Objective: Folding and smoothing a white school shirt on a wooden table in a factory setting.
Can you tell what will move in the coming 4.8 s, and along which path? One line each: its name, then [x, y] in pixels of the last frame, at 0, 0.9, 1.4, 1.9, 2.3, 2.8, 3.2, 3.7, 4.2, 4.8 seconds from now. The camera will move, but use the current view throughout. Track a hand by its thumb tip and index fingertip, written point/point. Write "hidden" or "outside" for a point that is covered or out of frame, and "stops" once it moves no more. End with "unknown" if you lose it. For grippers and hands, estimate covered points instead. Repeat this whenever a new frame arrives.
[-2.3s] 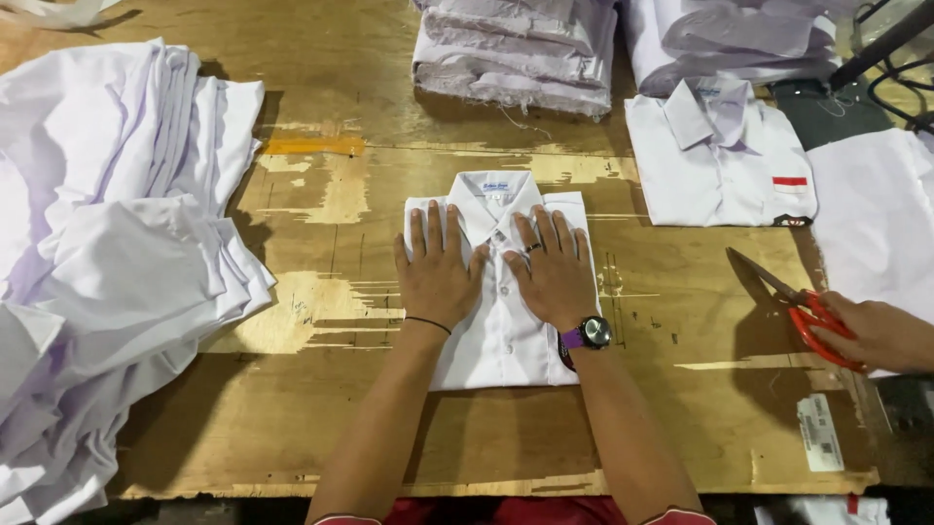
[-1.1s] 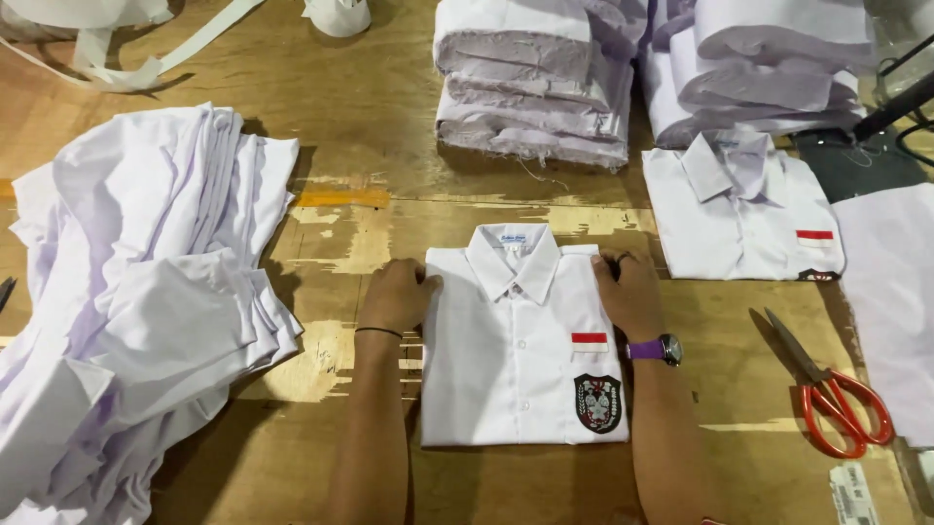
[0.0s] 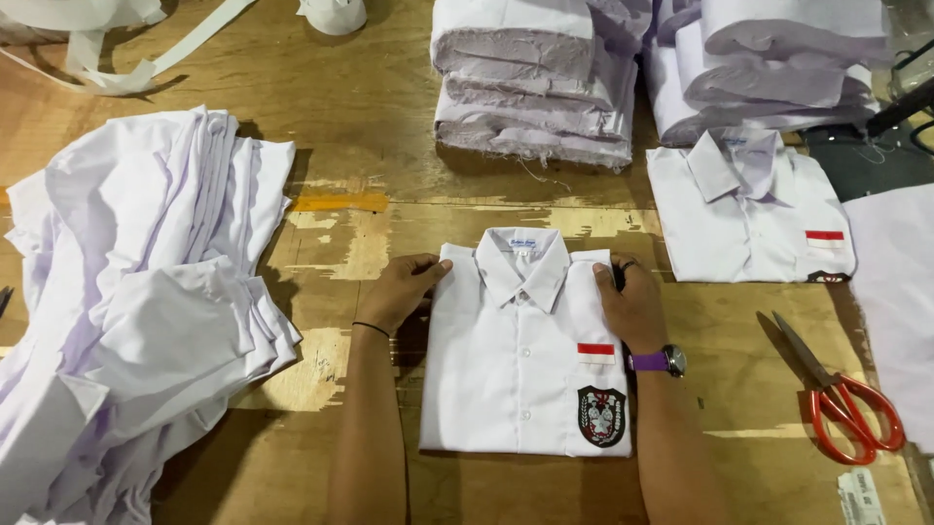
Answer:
folded white school shirt with badge: [525, 347] [523, 354] [528, 363] [527, 371] [527, 362] stops
left hand: [446, 266]/[448, 269] [431, 417]/[429, 425] [435, 443]/[426, 440] [484, 465]/[462, 419] [533, 491]/[525, 435] [498, 468]/[463, 409] [516, 432]/[474, 377] [531, 404]/[510, 357] [515, 362]/[487, 310] [488, 309]/[453, 272]
right hand: [597, 264]/[605, 273] [621, 414]/[624, 419] [627, 439]/[632, 424] [593, 460]/[606, 427] [536, 482]/[539, 427] [565, 459]/[586, 405] [548, 427]/[566, 377] [533, 407]/[524, 359] [537, 375]/[540, 338] [509, 322]/[525, 280]

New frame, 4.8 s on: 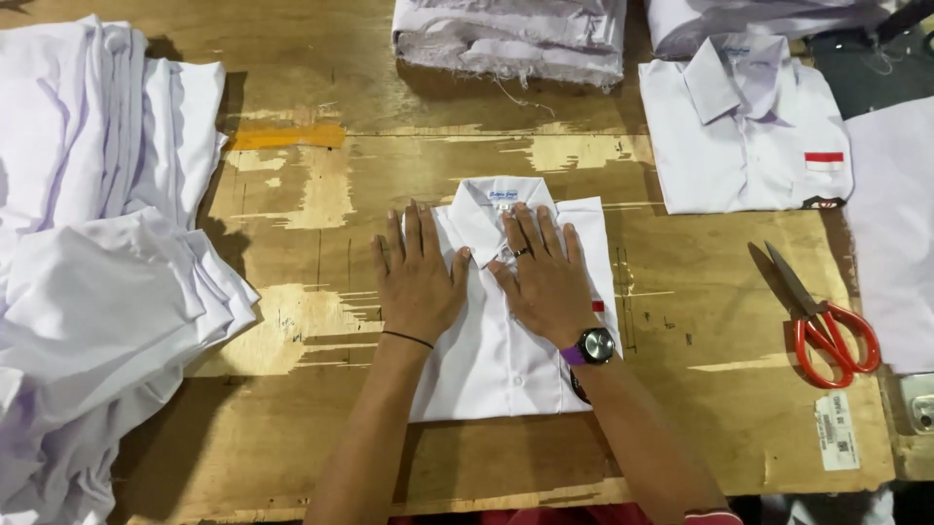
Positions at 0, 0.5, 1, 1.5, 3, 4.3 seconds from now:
left hand: [467, 251]/[426, 212] [464, 189]/[461, 159] [462, 183]/[472, 182] [466, 182]/[476, 185] [488, 200]/[479, 182] [419, 151]/[427, 159]
right hand: [491, 263]/[506, 217] [550, 179]/[550, 178] [548, 176]/[552, 192] [551, 176]/[554, 201] [528, 200]/[541, 177] [623, 166]/[613, 163]

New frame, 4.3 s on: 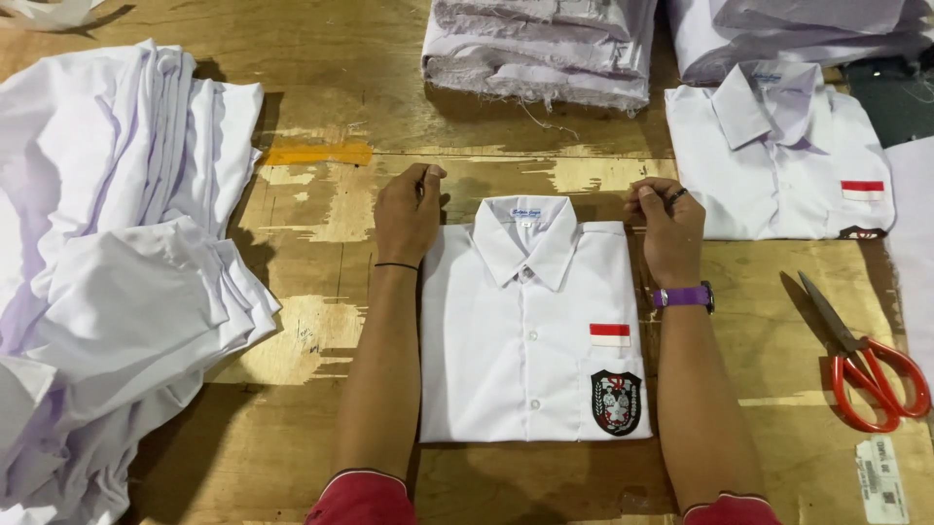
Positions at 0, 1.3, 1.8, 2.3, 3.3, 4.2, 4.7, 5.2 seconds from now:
folded white school shirt with badge: [530, 327] [530, 327] [530, 327] [530, 327] [533, 335] [542, 340] [542, 384] [545, 376]
left hand: [438, 171]/[446, 179] [441, 171]/[448, 182] [441, 172]/[448, 182] [445, 203]/[441, 185] [454, 342]/[440, 315] [447, 363]/[436, 332] [465, 490]/[427, 400] [463, 328]/[448, 309]
right hand: [644, 190]/[633, 187] [644, 190]/[633, 188] [645, 190]/[633, 188] [640, 195]/[631, 192] [611, 340]/[622, 335] [633, 341]/[629, 342] [618, 409]/[653, 364] [624, 312]/[637, 311]

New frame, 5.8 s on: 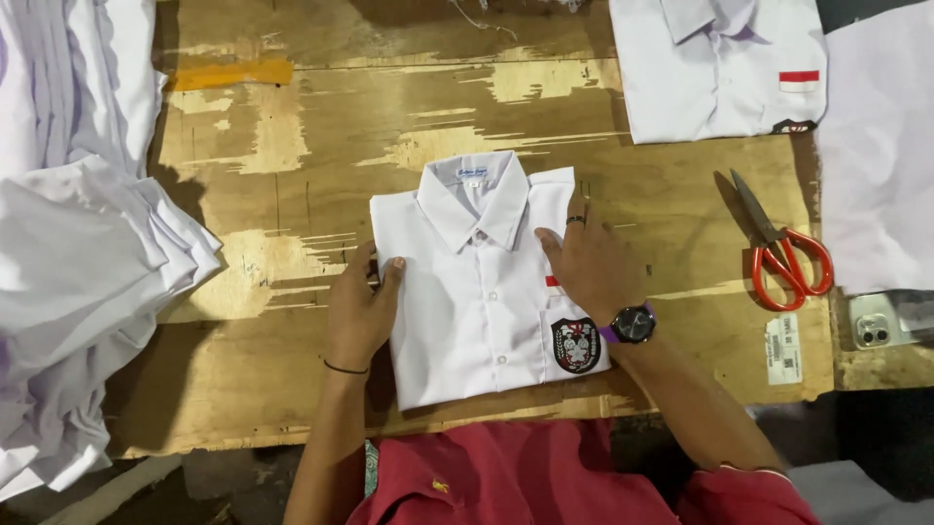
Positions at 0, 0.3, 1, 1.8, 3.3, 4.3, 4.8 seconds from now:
left hand: [402, 258]/[385, 242] [404, 301]/[396, 297] [405, 283]/[383, 254] [392, 186]/[383, 189] [465, 293]/[427, 244] [430, 274]/[368, 217] [405, 291]/[362, 247]
right hand: [533, 232]/[579, 216] [565, 239]/[594, 266] [569, 260]/[579, 290] [561, 174]/[582, 191] [503, 289]/[532, 245] [576, 246]/[601, 207] [564, 278]/[590, 256]

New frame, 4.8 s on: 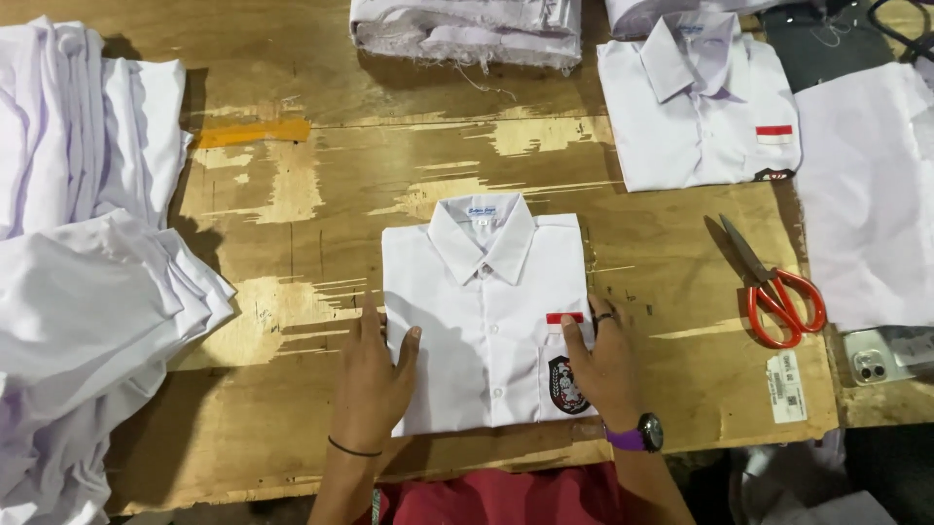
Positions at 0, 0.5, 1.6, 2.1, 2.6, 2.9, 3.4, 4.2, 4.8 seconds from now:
left hand: [415, 333]/[373, 290] [419, 323]/[394, 314] [408, 242]/[384, 230] [439, 261]/[414, 224] [460, 268]/[424, 227] [481, 329]/[439, 272] [486, 366]/[445, 316] [424, 375]/[374, 326] [393, 325]/[337, 292]
right hand: [568, 318]/[592, 296] [560, 321]/[586, 322] [569, 233]/[584, 261] [554, 238]/[565, 219] [506, 276]/[532, 230] [513, 322]/[537, 264] [503, 365]/[525, 312] [578, 349]/[586, 314] [567, 332]/[575, 301]

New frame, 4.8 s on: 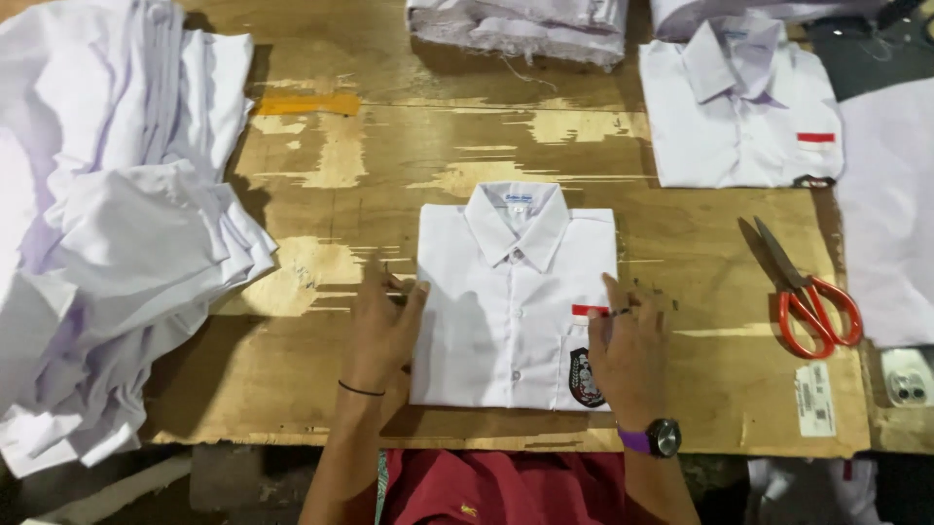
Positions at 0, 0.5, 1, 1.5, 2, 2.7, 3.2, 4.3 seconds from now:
folded white school shirt with badge: [515, 303] [516, 298] [521, 301] [517, 301] [516, 313] [520, 321] stops
left hand: [419, 288]/[369, 253] [441, 290]/[405, 261] [452, 279]/[428, 242] [432, 305]/[445, 281] [442, 343]/[451, 306] [435, 421]/[443, 386] [426, 420]/[436, 390] [432, 225]/[427, 236]
right hand: [587, 312]/[597, 284] [603, 302]/[627, 288] [585, 286]/[600, 284] [596, 302]/[576, 280] [601, 343]/[595, 320] [603, 398]/[639, 360] [605, 400]/[632, 376] [611, 239]/[620, 262]

